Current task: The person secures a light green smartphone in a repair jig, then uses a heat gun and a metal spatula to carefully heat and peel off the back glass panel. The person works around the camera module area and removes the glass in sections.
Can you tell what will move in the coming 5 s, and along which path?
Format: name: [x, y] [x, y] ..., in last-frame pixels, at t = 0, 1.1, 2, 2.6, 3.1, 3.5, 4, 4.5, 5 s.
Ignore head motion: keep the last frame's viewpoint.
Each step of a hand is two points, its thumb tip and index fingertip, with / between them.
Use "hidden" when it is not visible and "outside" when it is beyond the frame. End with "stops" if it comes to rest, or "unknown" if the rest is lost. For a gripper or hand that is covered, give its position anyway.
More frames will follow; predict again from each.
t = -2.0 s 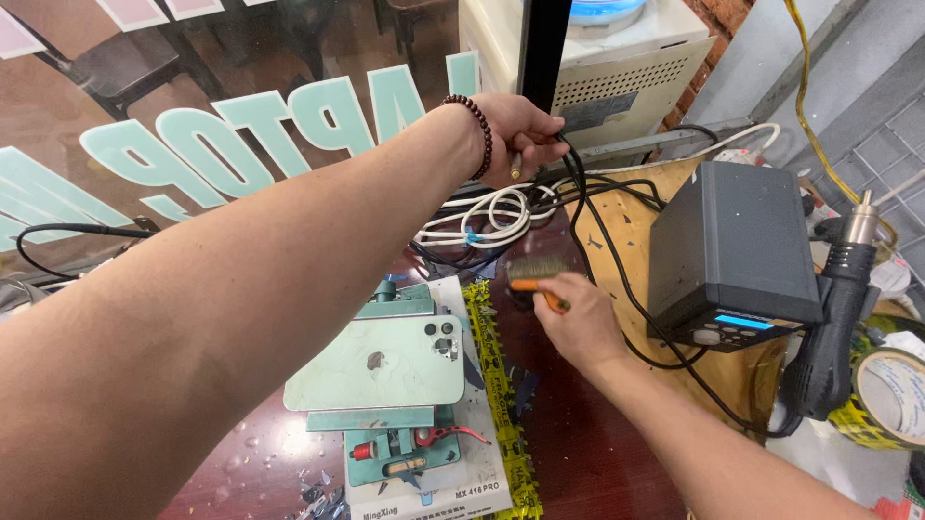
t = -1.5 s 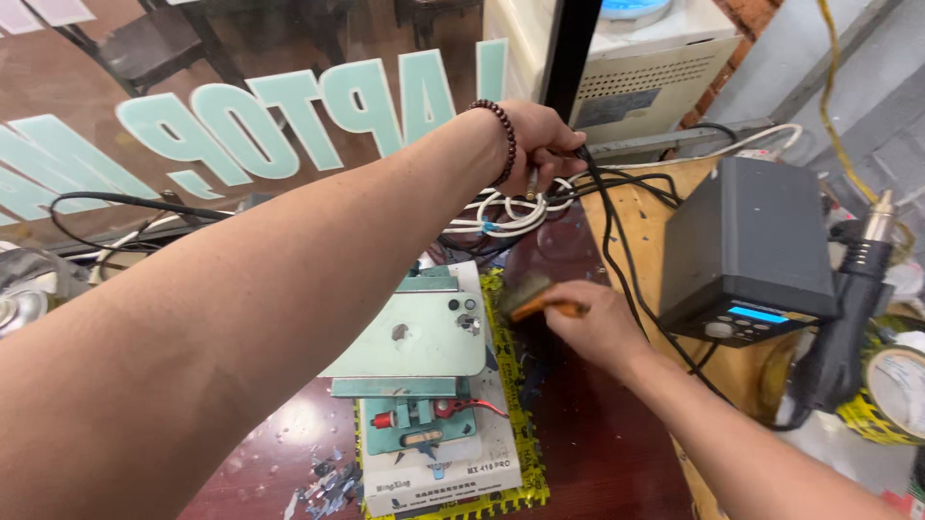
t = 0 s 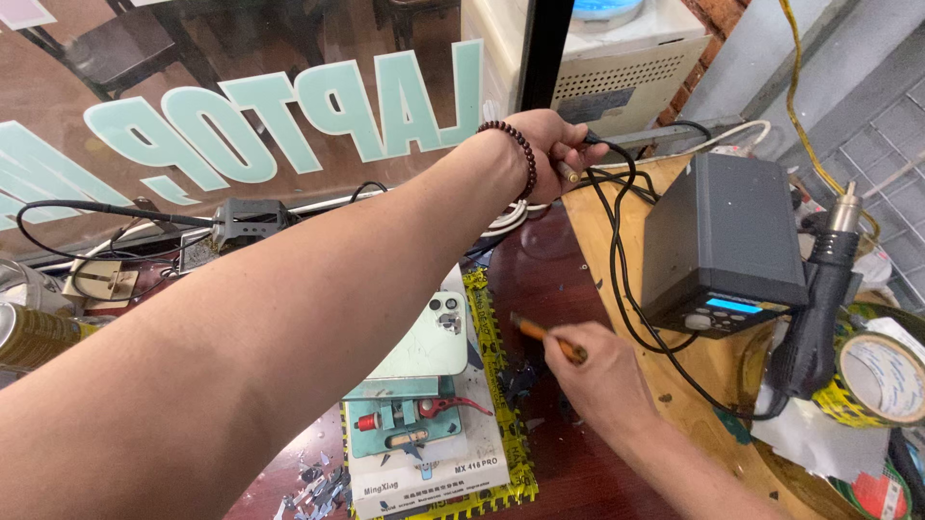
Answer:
orange-handled paintbrush: [538, 332] [646, 372] [708, 401] [724, 422] [638, 372] [644, 340] [226, 324] [222, 388] [222, 388]
thin metal blade tool: [568, 173] [568, 169] [558, 208] [451, 203] [322, 198] [256, 330] [259, 423] [238, 443] [286, 420]
black power cable: [617, 246] [600, 255] [597, 261] [570, 279] [548, 361] stops
left hand: [579, 131]/[584, 137] [564, 134]/[574, 132] [566, 161]/[577, 164] [564, 203]/[539, 214] [397, 137]/[420, 122] [283, 290]/[282, 230] [258, 366]/[277, 360] [230, 389]/[247, 378] [290, 362]/[314, 352]
right hand: [548, 348]/[550, 336] [627, 400]/[637, 389] [685, 405]/[701, 405] [693, 404]/[714, 421] [620, 358]/[639, 371] [650, 312]/[662, 322] [304, 331]/[309, 318] [265, 352]/[271, 352] [307, 334]/[309, 329]

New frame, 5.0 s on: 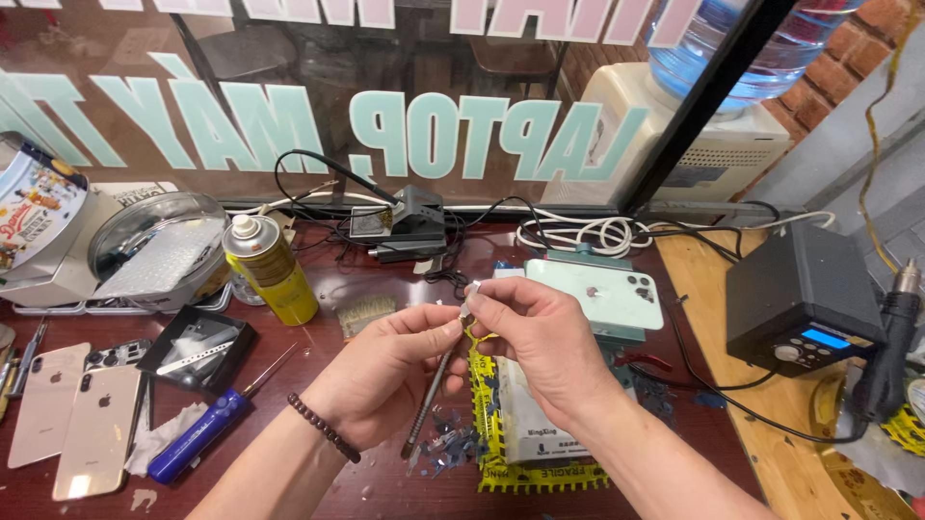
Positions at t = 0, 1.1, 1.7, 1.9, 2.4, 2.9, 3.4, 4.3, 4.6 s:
thin metal blade tool: [439, 371] [507, 401] [552, 380] [635, 377] [811, 331] [832, 331] [841, 218] [581, 320] [594, 310]
black heat gun: [889, 351] [889, 351] [889, 351] [889, 351] [889, 351] [878, 339] outside [483, 154] [513, 165]
black power cable: [679, 347] [679, 347] [679, 347] [679, 347] [679, 347] [679, 347] [787, 362] [509, 140] [507, 140]
left hand: [454, 321]/[467, 319] [524, 362]/[535, 380] [580, 328]/[588, 349] [627, 301]/[630, 314] [718, 338]/[702, 347] [709, 343]/[693, 348] [709, 229]/[758, 179] [480, 172]/[478, 185] [504, 204]/[502, 206]
right hand: [476, 299]/[468, 298] [549, 335]/[545, 350] [588, 299]/[574, 316] [646, 316]/[612, 311] [778, 354]/[800, 358] [790, 352]/[817, 359] [790, 274]/[825, 258] [608, 344]/[595, 321] [624, 329]/[607, 308]

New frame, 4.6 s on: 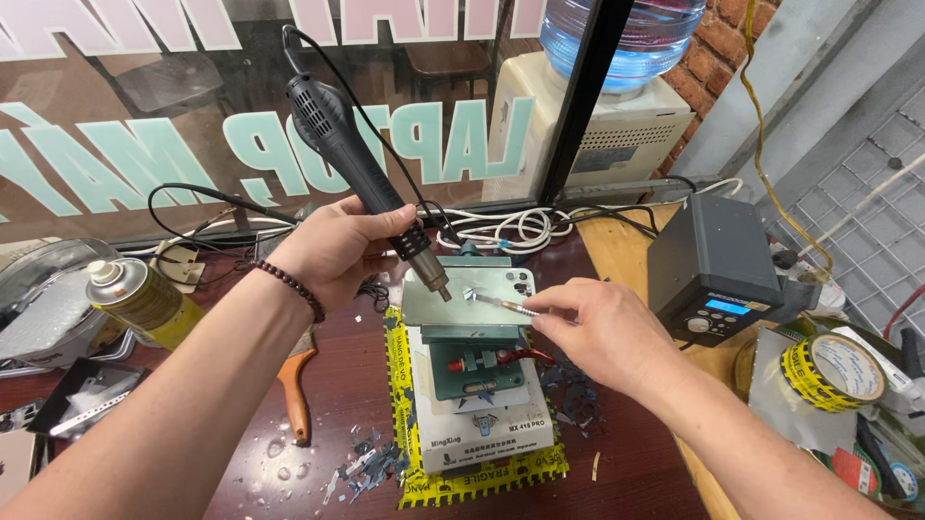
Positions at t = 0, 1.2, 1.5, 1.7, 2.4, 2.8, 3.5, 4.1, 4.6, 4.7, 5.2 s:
thin metal blade tool: [513, 306] [489, 312] [490, 311] [496, 310] [496, 295] [488, 296] [473, 302] [483, 291] [471, 285] stops
black heat gun: [364, 176] [364, 168] [372, 171] [361, 171] [359, 178] [355, 183] [322, 185] [329, 187] [346, 190] [346, 191] [314, 186]
black power cable: [390, 147] [394, 124] [397, 126] [393, 126] [396, 125] [387, 126] [365, 116] [365, 125] [379, 122] [378, 123] [348, 132]
left hand: [405, 211]/[407, 213] [414, 225]/[407, 215] [422, 224]/[413, 217] [414, 223]/[407, 214] [410, 231]/[402, 220] [410, 232]/[400, 222] [380, 242]/[369, 231] [387, 235]/[375, 226] [397, 239]/[385, 231] [397, 239]/[385, 230] [374, 230]/[363, 224]
right hand: [542, 322]/[527, 303] [507, 322]/[502, 312] [507, 318]/[503, 313] [512, 322]/[507, 313] [524, 298]/[509, 289] [515, 298]/[502, 291] [497, 304]/[479, 293] [511, 292]/[496, 284] [494, 275]/[477, 274] [494, 277]/[478, 276] [497, 288]/[484, 280]

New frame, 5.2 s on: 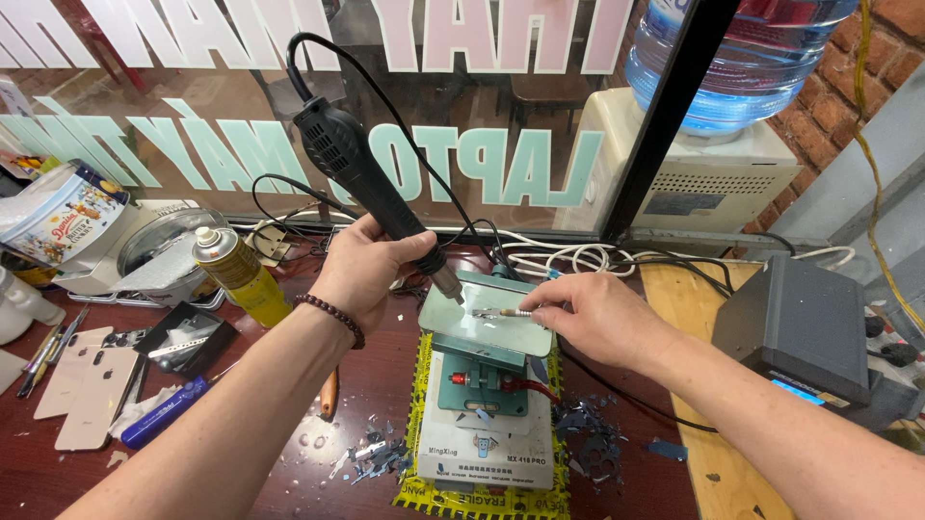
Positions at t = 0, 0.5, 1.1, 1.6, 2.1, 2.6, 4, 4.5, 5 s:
thin metal blade tool: [515, 312] [520, 307] [524, 310] [526, 314] [523, 317] [518, 308] [520, 320] [531, 323] [526, 329]
black heat gun: [373, 191] [378, 203] [384, 203] [388, 200] [388, 204] [387, 201] [382, 206] [381, 208] [388, 211]
black power cable: [416, 147] [424, 153] [430, 163] [425, 156] [428, 161] [426, 158] [413, 160] [410, 163] [423, 166]
left hand: [428, 238]/[420, 231] [431, 253]/[425, 244] [436, 249]/[430, 240] [441, 247]/[433, 239] [440, 253]/[432, 246] [441, 246]/[432, 237] [434, 252]/[429, 243] [432, 253]/[427, 244] [441, 259]/[435, 249]
right hand: [537, 315]/[527, 305] [542, 311]/[530, 302] [549, 312]/[540, 303] [547, 315]/[536, 309] [549, 319]/[538, 312] [535, 309]/[524, 301] [546, 321]/[537, 312] [558, 329]/[545, 317] [551, 334]/[542, 324]

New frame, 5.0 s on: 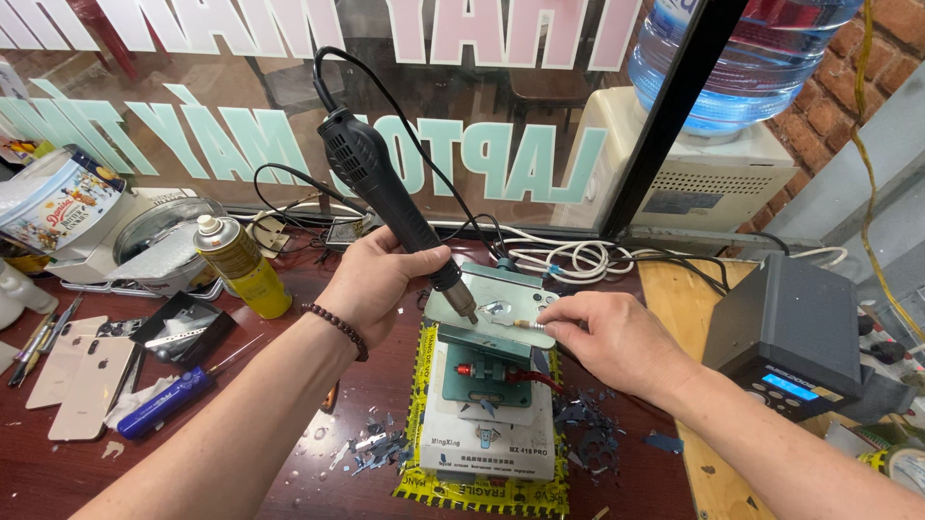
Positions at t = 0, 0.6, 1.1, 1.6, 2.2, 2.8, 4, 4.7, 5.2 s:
thin metal blade tool: [526, 324] [527, 324] [533, 324] [531, 322] [528, 325] [523, 320] [507, 303] [507, 305] [508, 312]
black heat gun: [392, 204] [399, 203] [390, 203] [386, 205] [391, 206] [387, 197] [372, 191] [381, 193] [369, 195]
black power cable: [428, 159] [432, 160] [415, 160] [415, 163] [417, 156] [421, 155] [406, 152] [416, 155] [406, 157]
left hand: [444, 252]/[437, 242] [450, 250]/[444, 239] [440, 244]/[433, 236] [437, 248]/[431, 240] [444, 252]/[438, 243] [437, 243]/[431, 236] [426, 238]/[420, 229] [432, 241]/[426, 232] [421, 243]/[415, 235]
right hand: [552, 328]/[542, 319] [548, 325]/[539, 319] [558, 330]/[550, 319] [552, 328]/[546, 317] [552, 327]/[542, 321] [543, 329]/[543, 322] [532, 305]/[527, 299] [528, 304]/[518, 298] [531, 312]/[523, 305]

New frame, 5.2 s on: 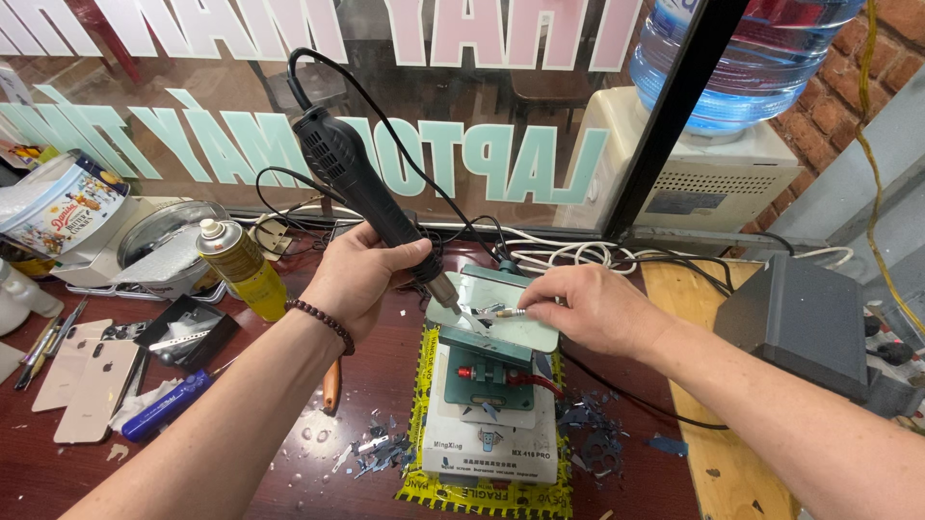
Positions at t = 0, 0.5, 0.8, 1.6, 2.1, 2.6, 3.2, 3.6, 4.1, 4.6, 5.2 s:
thin metal blade tool: [510, 313] [512, 303] [507, 309] [505, 309] [510, 319] [527, 303] [554, 273] [532, 265] [579, 283] [453, 269] [442, 274]
black heat gun: [370, 198] [354, 190] [367, 195] [369, 200] [379, 203] [358, 205] [378, 207] [382, 197] [389, 195] [364, 223] [351, 236]
black power cable: [408, 159] [402, 163] [406, 159] [406, 162] [404, 165] [387, 170] [416, 165] [405, 163] [410, 165] [426, 163] [412, 167]
left hand: [423, 245]/[417, 237] [410, 237]/[405, 227] [418, 241]/[412, 232] [422, 243]/[416, 234] [433, 241]/[427, 236] [410, 243]/[403, 238] [429, 247]/[424, 239] [432, 238]/[425, 234] [435, 238]/[428, 235] [414, 260]/[395, 252] [398, 282]/[379, 262]
right hand: [533, 313]/[525, 307] [531, 309]/[531, 302] [526, 313]/[520, 304] [523, 313]/[517, 307] [527, 321]/[519, 320] [551, 308]/[546, 299] [568, 288]/[568, 278] [549, 281]/[552, 267] [596, 303]/[601, 294] [465, 285]/[462, 280] [460, 285]/[453, 288]

